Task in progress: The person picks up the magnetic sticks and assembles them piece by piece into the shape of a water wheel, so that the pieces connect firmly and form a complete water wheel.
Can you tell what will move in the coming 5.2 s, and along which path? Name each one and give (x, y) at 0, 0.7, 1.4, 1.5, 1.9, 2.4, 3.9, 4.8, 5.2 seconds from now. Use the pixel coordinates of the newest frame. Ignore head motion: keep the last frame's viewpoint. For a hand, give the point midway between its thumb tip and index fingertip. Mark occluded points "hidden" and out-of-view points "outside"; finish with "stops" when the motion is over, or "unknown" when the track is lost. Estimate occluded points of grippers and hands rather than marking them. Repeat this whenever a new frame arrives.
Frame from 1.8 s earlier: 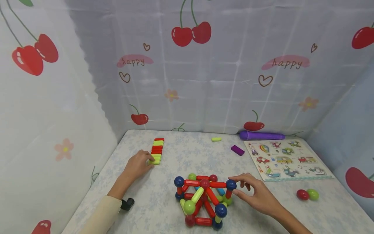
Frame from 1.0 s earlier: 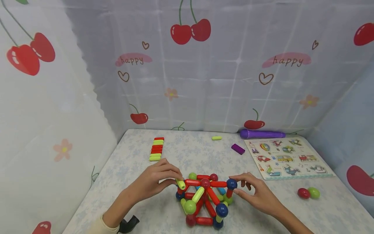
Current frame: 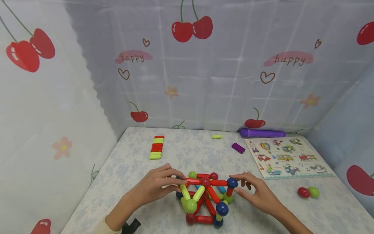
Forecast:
lime green magnetic stick: (155, 157) (156, 157) (176, 161) (186, 168) (207, 203) (206, 207) stops
lime green magnetic stick: (156, 153) (156, 153) (156, 153) (156, 153) (156, 153) (156, 153) (157, 154) (202, 166) (225, 195)
left hand: (182, 185) (156, 160) (178, 164) (186, 171) (207, 204) (208, 209) (158, 156) (202, 168) (226, 194)

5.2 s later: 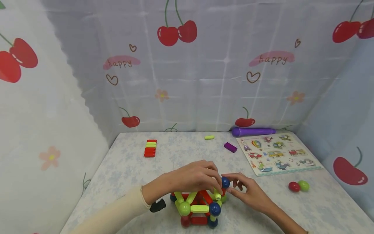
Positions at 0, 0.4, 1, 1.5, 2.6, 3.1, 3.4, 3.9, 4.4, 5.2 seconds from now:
magnetic stick-and-ball water wheel: (199, 200) (199, 200) (198, 200) (198, 200) (199, 199) (200, 186) (199, 182) (199, 179) (200, 173) (201, 171)
lime green magnetic stick: (179, 196) (179, 196) (179, 196) (179, 196) (179, 194) (181, 181) (181, 176) (181, 174) (183, 167) (183, 168)
lime green magnetic stick: (200, 209) (200, 209) (200, 209) (200, 209) (201, 207) (201, 192) (200, 187) (200, 184) (201, 176) (201, 179)
lime green magnetic stick: (217, 194) (220, 200) (219, 197) (220, 195) (220, 194) (219, 181) (218, 177) (218, 173) (218, 167) (219, 169)
left hand: (218, 193) (223, 198) (222, 198) (209, 183) (178, 195) (180, 185) (181, 181) (181, 179) (182, 172) (184, 168)
right hand: (226, 182) (227, 182) (227, 183) (226, 183) (222, 195) (222, 185) (221, 181) (220, 178) (220, 172) (220, 169)

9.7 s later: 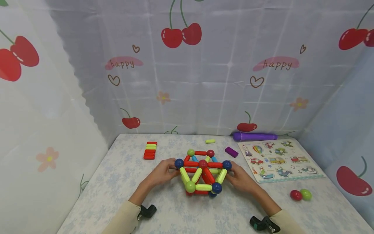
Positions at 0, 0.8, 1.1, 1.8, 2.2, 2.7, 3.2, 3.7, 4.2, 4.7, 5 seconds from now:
lime green magnetic stick: (185, 175) (184, 180) (184, 183) (185, 188) (184, 190) stops
lime green magnetic stick: (203, 187) (203, 193) (203, 195) (203, 197) stops
lime green magnetic stick: (221, 176) (222, 181) (222, 185) (222, 189) (222, 192) stops
red magnetic stick: (149, 158) (149, 158) (149, 158) (149, 158) (149, 158) (149, 158) (149, 158) (149, 158) (149, 157) (155, 152) (170, 158)
left hand: (184, 172) (185, 168) (185, 167) (184, 167) (184, 167) (184, 168) (182, 169) (151, 157) (149, 159) (159, 155) (172, 161)

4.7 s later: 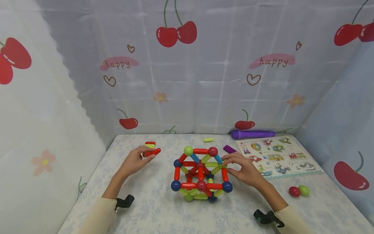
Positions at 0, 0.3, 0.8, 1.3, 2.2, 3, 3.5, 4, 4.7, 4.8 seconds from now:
red magnetic stick: (153, 152) (168, 158) (181, 177) stops
red magnetic stick: (148, 155) (148, 155) (148, 155) (148, 155) (148, 154) (156, 155) (169, 153) (190, 169) (194, 177) (194, 177)
left hand: (157, 155) (170, 161) (182, 179) (174, 169) (150, 155) (159, 155) (172, 151) (189, 168) (195, 176) (195, 177)

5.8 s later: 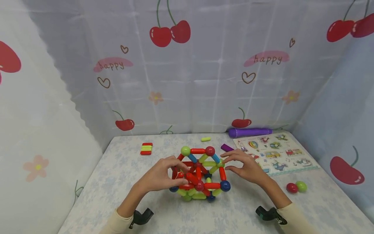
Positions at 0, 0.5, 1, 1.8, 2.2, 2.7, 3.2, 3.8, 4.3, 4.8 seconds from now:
red magnetic stick: (146, 153) (146, 153) (146, 153) (146, 153) (146, 153) (146, 153) (146, 153) (147, 153) (147, 155) (180, 152)
red magnetic ball: (292, 188) (292, 188) (291, 188) (217, 170) (191, 173) (187, 172) stops
left hand: (189, 177) (182, 177) (182, 178) (180, 181) (179, 182) (176, 179) (153, 158) (146, 153) (150, 155) (182, 154)
right hand: (227, 166) (273, 175) (287, 190) (215, 171) (188, 173) (187, 170) (219, 150) (219, 158) stops

